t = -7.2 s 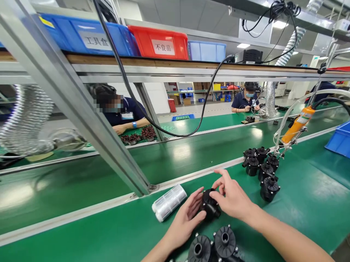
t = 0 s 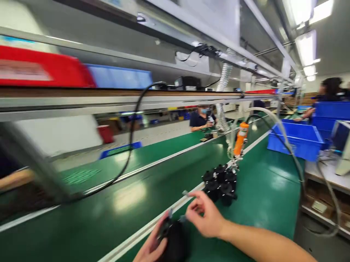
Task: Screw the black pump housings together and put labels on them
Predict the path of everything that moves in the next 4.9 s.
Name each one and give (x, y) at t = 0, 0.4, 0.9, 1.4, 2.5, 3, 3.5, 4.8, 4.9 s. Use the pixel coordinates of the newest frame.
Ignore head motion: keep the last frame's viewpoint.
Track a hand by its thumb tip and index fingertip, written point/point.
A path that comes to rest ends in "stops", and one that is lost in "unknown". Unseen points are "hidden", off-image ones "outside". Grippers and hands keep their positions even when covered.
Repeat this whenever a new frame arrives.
black pump housing: hidden (170, 255) (168, 256) (168, 259) outside stops
black pump housing: (212, 191) (212, 191) (212, 191) (212, 191) (177, 238) (167, 252) (160, 257) outside outside
right hand: (182, 220)/(185, 200) (177, 241)/(180, 217) (175, 252)/(174, 224) (178, 255)/(172, 233) (190, 238)/(182, 203) (177, 240)/(182, 249) (175, 248)/(180, 254) (183, 230)/(187, 234) (184, 229)/(187, 234)

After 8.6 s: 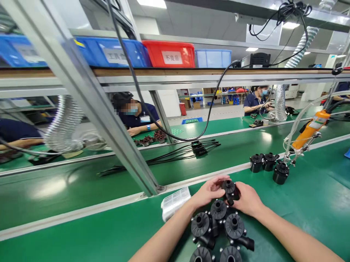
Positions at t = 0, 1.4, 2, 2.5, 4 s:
left hand: (225, 191)/(228, 177) (178, 187)/(180, 185) (178, 182)/(177, 183) (178, 181)/(177, 176) (177, 177)/(175, 183)
right hand: (227, 201)/(234, 196) (187, 180)/(189, 183) (187, 177)/(185, 178) (186, 179)/(179, 165) (187, 176)/(186, 161)

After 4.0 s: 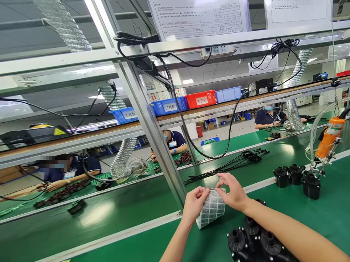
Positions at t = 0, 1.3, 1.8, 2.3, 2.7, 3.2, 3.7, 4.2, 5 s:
roll of labels: (211, 208) (227, 199) stops
black pump housing: (281, 177) (276, 188) (270, 188) (266, 189) (268, 192) (269, 192) (269, 192) (268, 193) (285, 221)
left hand: (211, 189)/(209, 196) (258, 191)/(256, 183) unknown
right hand: (219, 188)/(217, 174) (275, 180)/(272, 159) unknown

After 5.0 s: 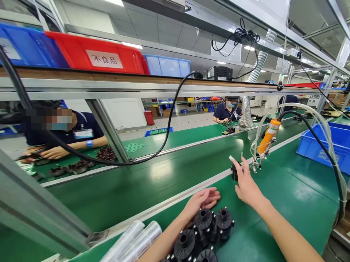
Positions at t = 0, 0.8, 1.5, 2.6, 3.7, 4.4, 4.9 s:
black pump housing: hidden (206, 191) (211, 193) (212, 192) (216, 202) stops
black pump housing: (235, 172) (235, 172) (235, 172) (235, 172) (212, 180) (207, 184) (206, 184)
left hand: (210, 191)/(217, 189) (209, 192)/(208, 178) (211, 190)/(206, 186) (212, 192)/(207, 186) (210, 186)/(206, 175) (207, 184)/(205, 175) (206, 183)/(204, 175)
right hand: (240, 183)/(233, 160) (216, 190)/(222, 169) (216, 189)/(217, 174) (213, 197)/(219, 170) (212, 187)/(222, 166) (212, 182)/(216, 189) (211, 184)/(214, 189)

